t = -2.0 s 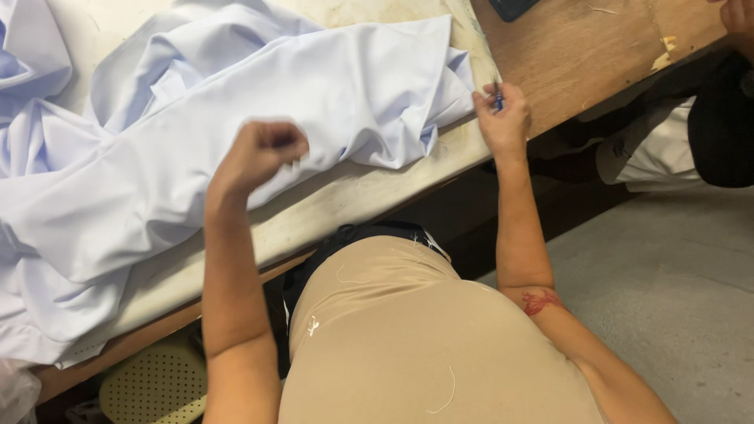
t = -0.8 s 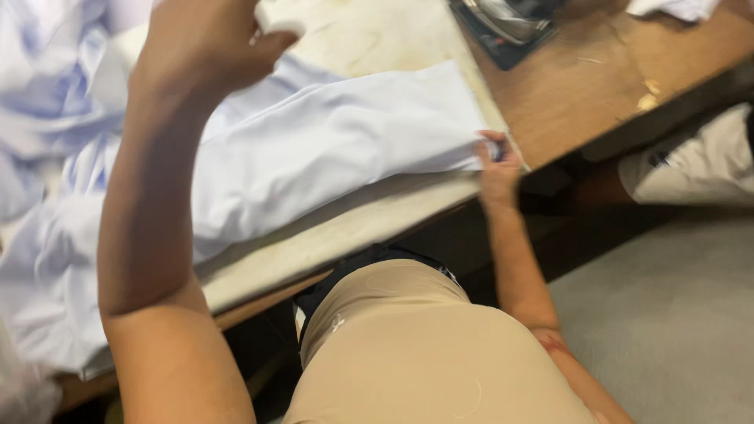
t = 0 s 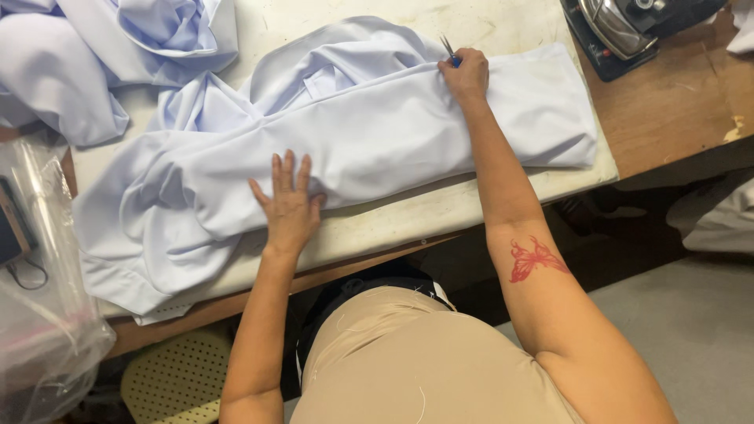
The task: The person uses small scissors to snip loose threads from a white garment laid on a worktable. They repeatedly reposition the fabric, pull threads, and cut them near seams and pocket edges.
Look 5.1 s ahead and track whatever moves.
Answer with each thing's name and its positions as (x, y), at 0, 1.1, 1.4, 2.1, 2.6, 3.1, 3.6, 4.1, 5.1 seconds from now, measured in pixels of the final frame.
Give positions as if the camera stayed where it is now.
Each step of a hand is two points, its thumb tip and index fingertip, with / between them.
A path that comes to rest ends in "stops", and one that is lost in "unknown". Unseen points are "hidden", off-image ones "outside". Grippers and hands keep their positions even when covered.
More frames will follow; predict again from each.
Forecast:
white garment: (324, 141) (243, 176) (248, 155) (274, 155) (274, 151) (272, 152) (270, 148) (273, 153) (277, 154)
small blue thread scissors: (451, 55) (346, 70) (360, 74) (402, 85) (395, 88) (394, 88) (394, 89) (508, 76) (353, 167)
left hand: (319, 201)/(303, 162) (348, 117)/(349, 101) (360, 102)/(356, 85) (375, 107)/(368, 83) (375, 106)/(371, 78) (373, 108)/(371, 77) (375, 106)/(368, 74) (139, 293)/(90, 315) (136, 282)/(87, 301)
right hand: (444, 60)/(456, 63) (360, 80)/(357, 83) (364, 50)/(359, 47) (393, 90)/(403, 84) (387, 91)/(398, 91) (385, 90)/(397, 90) (390, 89)/(399, 93) (494, 78)/(508, 68) (355, 182)/(343, 156)

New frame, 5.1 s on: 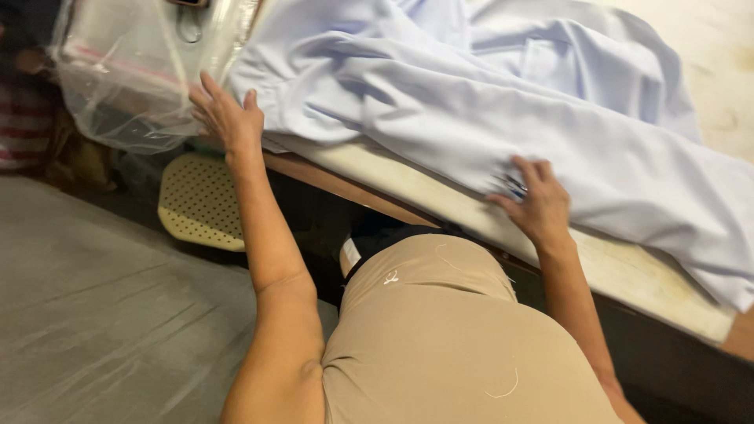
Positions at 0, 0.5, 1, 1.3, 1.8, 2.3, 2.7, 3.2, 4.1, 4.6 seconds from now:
white garment: (483, 118) (483, 78) (549, 76) (560, 91) (550, 94) (551, 95) (545, 83) (540, 83) (536, 83) (542, 85)
small blue thread scissors: (514, 185) (517, 167) (520, 149) (522, 139) (447, 56) (476, 63) (448, 45) (450, 59) (450, 53) (443, 66)
left hand: (263, 93)/(217, 70) (216, 46)/(222, 49) outside (369, 82)/(360, 48) (376, 94)/(366, 54) (406, 57)/(402, 53) (399, 49)/(393, 57) (302, 31)/outside (406, 83)/(386, 18) (408, 86)/(417, 43)
right hand: (500, 196)/(517, 169) (650, 151)/(654, 148) unknown

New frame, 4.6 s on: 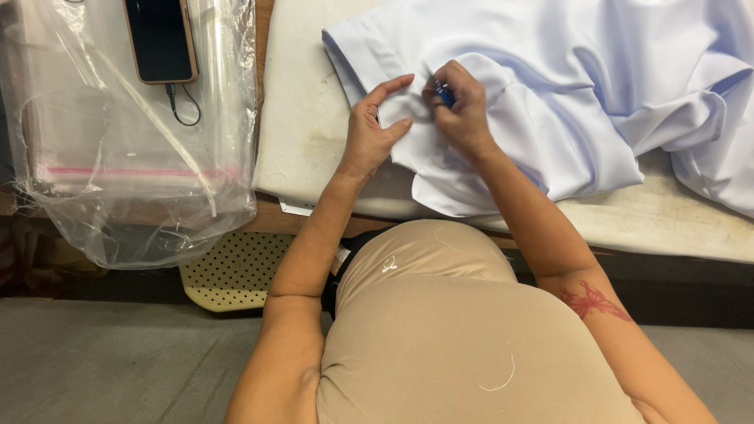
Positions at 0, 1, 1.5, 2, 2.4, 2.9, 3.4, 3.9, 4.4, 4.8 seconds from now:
white garment: (560, 94) (554, 84) (559, 108) (576, 117) (585, 123) (586, 122) (605, 123) (616, 126) (612, 129) (616, 133)
small blue thread scissors: (442, 90) (539, 105) (616, 81) (589, 193) (668, 83) (568, 103) (581, 92) (643, 101) (612, 101) (641, 81)
left hand: (411, 122)/(411, 76) (396, 132)/(384, 81) (379, 80)/(347, 16) (376, 128)/(379, 84) (544, 139)/(535, 81) (527, 161)/(511, 85) (555, 138)/(544, 81) (582, 123)/(581, 84) (573, 128)/(566, 123) (565, 129)/(582, 115)
right hand: (434, 89)/(432, 91) (519, 92)/(522, 94) (602, 81)/(603, 76) (573, 193)/(576, 194) (634, 99)/(623, 103) (553, 106)/(557, 99) (564, 105)/(563, 108) (606, 105)/(614, 102) (586, 110)/(593, 114) (634, 90)/(620, 102)

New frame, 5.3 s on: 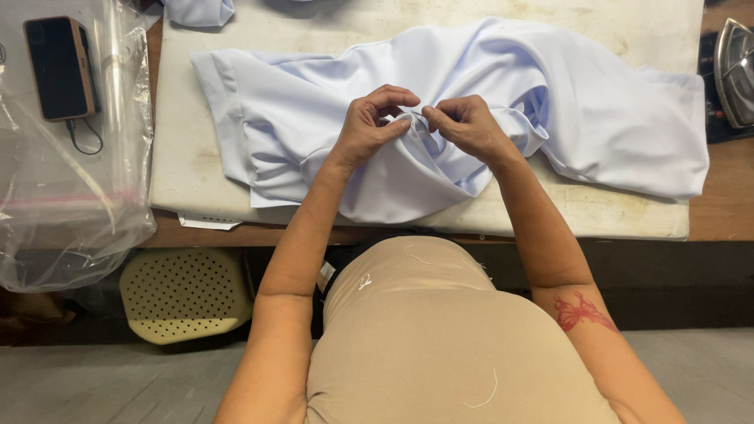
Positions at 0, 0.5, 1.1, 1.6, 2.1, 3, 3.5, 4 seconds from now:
white garment: (448, 124) (448, 116) (463, 91) (413, 84) (411, 118) (404, 145) (353, 162) (314, 171)
small blue thread scissors: (431, 117) (513, 136) (584, 154) (737, 71) (721, 176) (403, 59) (241, 139) (237, 146)
left hand: (410, 123)/(416, 102) (277, 96)/(217, 49) (347, 174)/(361, 166) (182, 98)/(137, 70) (258, 165)/(203, 128) (262, 166)/(240, 143) (226, 147)/(165, 92) (213, 152)/(173, 101)
right hand: (425, 109)/(430, 130) (536, 110)/(535, 121) (578, 152)/(589, 148) (709, 73)/(726, 69) (689, 158)/(700, 149) (384, 70)/(392, 59) (242, 145)/(243, 133) (225, 146)/(234, 137)

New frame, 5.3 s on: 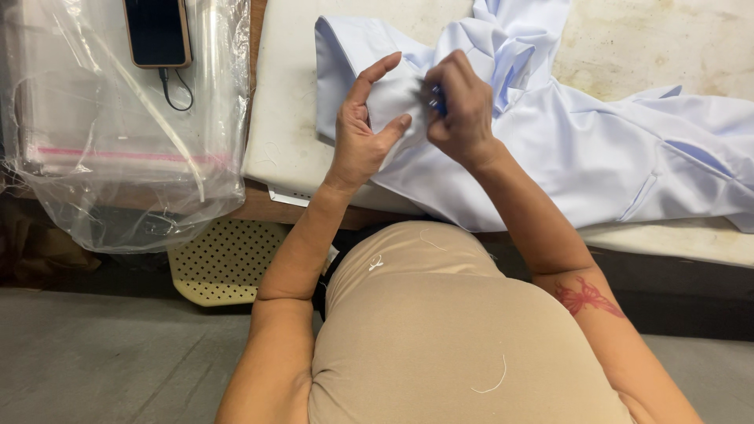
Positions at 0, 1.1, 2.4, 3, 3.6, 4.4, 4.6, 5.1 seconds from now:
white garment: (536, 141) (541, 141) (551, 145) (552, 146) (561, 147) (539, 114) (604, 128) outside
small blue thread scissors: (438, 99) (449, 101) (460, 100) (455, 102) (505, 73) (531, 214) (528, 190) outside
left hand: (412, 119)/(400, 60) (417, 111)/(407, 65) (422, 112)/(416, 68) (423, 110)/(416, 67) (394, 88)/(386, 53) (363, 51)/(381, 52) (490, 49)/(504, 46) outside
right hand: (436, 87)/(436, 86) (439, 100)/(453, 105) (449, 95)/(462, 101) (437, 101)/(451, 100) (498, 86)/(497, 97) (504, 213)/(538, 193) (521, 184)/(550, 165) outside

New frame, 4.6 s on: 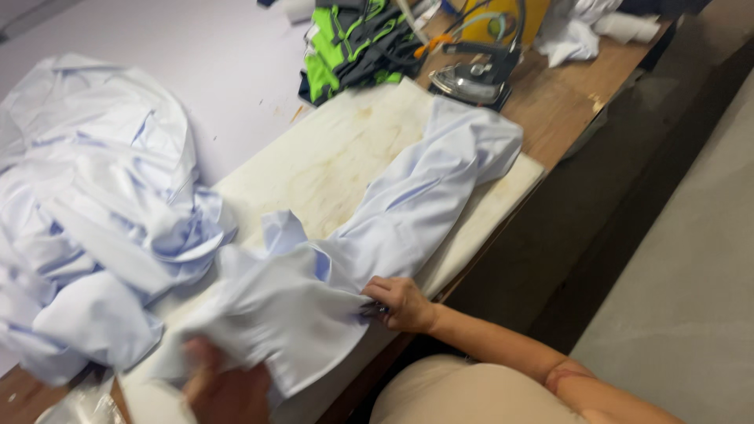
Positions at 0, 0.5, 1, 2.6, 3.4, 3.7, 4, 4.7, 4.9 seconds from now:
white garment: (353, 253) (314, 138) (311, 217) (304, 215) (341, 226) (344, 225) (350, 215) stops
small blue thread scissors: (375, 310) (455, 76) hidden hidden (404, 182) (370, 181) (314, 241) (293, 264) (291, 265)
left hand: (249, 315)/(264, 294) (242, 210)/(247, 203) (171, 362)/(174, 354) (111, 335)/(59, 324) (311, 325)/(242, 330) (279, 284)/(261, 284) (281, 275)/(279, 279) (276, 272)/(278, 277) (276, 272)/(278, 278)
right hand: (370, 310)/(363, 290) (463, 77)/(442, 68) unknown

